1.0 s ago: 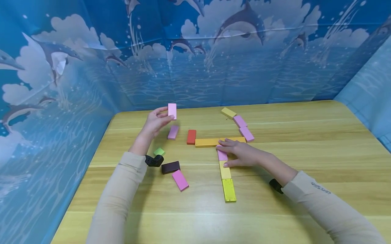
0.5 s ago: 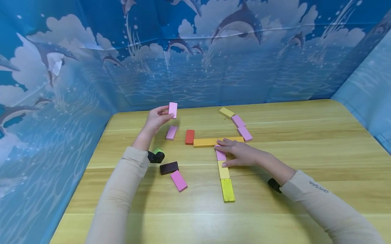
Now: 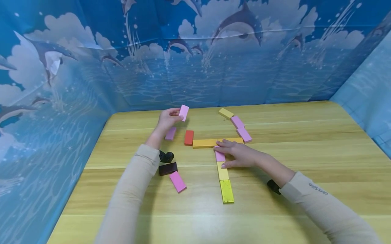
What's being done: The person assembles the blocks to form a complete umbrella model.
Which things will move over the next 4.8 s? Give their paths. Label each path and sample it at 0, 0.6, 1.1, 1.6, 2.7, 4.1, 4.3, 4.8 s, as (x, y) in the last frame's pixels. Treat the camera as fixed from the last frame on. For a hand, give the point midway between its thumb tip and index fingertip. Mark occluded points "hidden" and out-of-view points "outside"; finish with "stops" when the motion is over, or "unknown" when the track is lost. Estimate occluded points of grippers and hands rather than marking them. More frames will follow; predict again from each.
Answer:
light pink block: (184, 113) (195, 119) (198, 123) (197, 123) stops
left hand: (188, 113) (199, 119) (201, 121) (200, 121) (199, 122) (188, 119) (181, 119) (175, 127)

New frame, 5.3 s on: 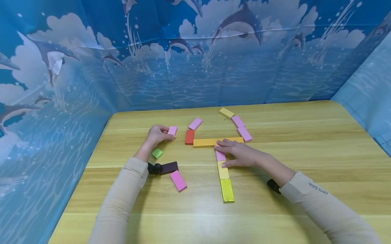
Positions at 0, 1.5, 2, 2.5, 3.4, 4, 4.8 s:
light pink block: (172, 132) (177, 132) (170, 127) (167, 123) (179, 115) (191, 113) (201, 115)
left hand: (178, 134) (180, 133) (173, 128) (170, 123) (181, 115) (193, 112) (204, 114)

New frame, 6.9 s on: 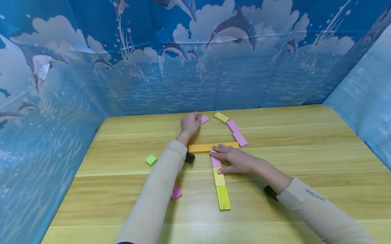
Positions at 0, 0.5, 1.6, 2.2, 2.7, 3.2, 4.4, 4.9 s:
left hand: (208, 116) (225, 122) (224, 123) (208, 120) (189, 130) (199, 134) unknown

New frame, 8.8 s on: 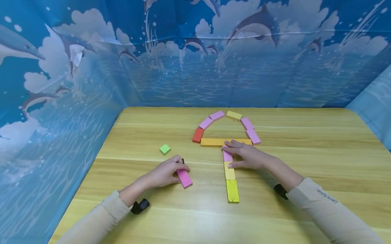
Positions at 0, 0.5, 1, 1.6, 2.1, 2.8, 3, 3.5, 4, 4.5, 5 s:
bright pink block: (185, 178) (188, 179) (198, 186) (210, 202) (216, 211) (224, 208) stops
left hand: (192, 176) (194, 180) (203, 188) (215, 204) (219, 212) (228, 211) (228, 211) (228, 210) (224, 202) (193, 168) (178, 162)

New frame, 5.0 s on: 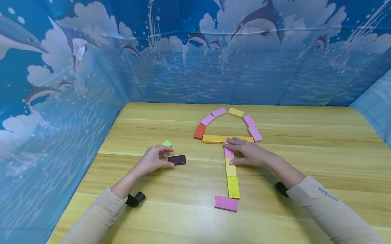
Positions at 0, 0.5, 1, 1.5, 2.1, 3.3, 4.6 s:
dark brown block: (177, 160) (177, 160) (177, 160) (179, 160) (182, 156) (191, 164) (205, 188)
left hand: (180, 158) (180, 162) (180, 161) (182, 160) (184, 155) (195, 160) (210, 183)

